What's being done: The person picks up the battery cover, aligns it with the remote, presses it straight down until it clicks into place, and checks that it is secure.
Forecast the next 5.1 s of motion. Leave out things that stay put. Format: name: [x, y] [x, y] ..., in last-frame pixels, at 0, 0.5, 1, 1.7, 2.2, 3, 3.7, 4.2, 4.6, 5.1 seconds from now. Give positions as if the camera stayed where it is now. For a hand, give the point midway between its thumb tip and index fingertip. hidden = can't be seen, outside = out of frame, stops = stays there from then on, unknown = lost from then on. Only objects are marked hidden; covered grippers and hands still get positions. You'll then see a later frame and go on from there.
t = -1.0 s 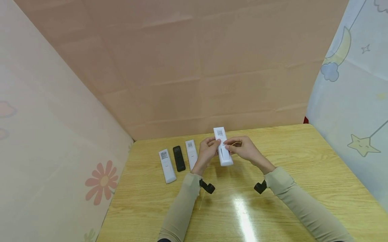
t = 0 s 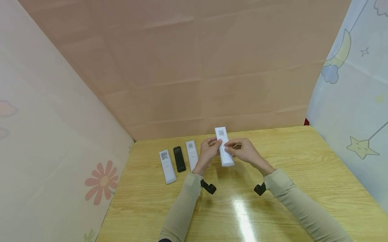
white remote control: [224, 147] [224, 147] [223, 146] [222, 145] [222, 145] [223, 146] [217, 147] [210, 149] [202, 151] [194, 153]
left hand: [223, 139] [223, 140] [223, 140] [222, 139] [222, 139] [223, 140] [215, 140] [209, 143] [200, 144] [193, 148]
right hand: [229, 149] [230, 149] [230, 147] [230, 148] [229, 149] [230, 149] [225, 153] [218, 157] [209, 159] [201, 163]

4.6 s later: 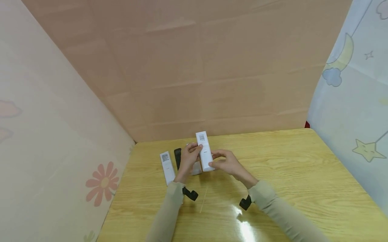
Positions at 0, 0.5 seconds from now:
white remote control: [205, 151] [196, 154]
left hand: [203, 145] [195, 149]
right hand: [212, 160] [203, 164]

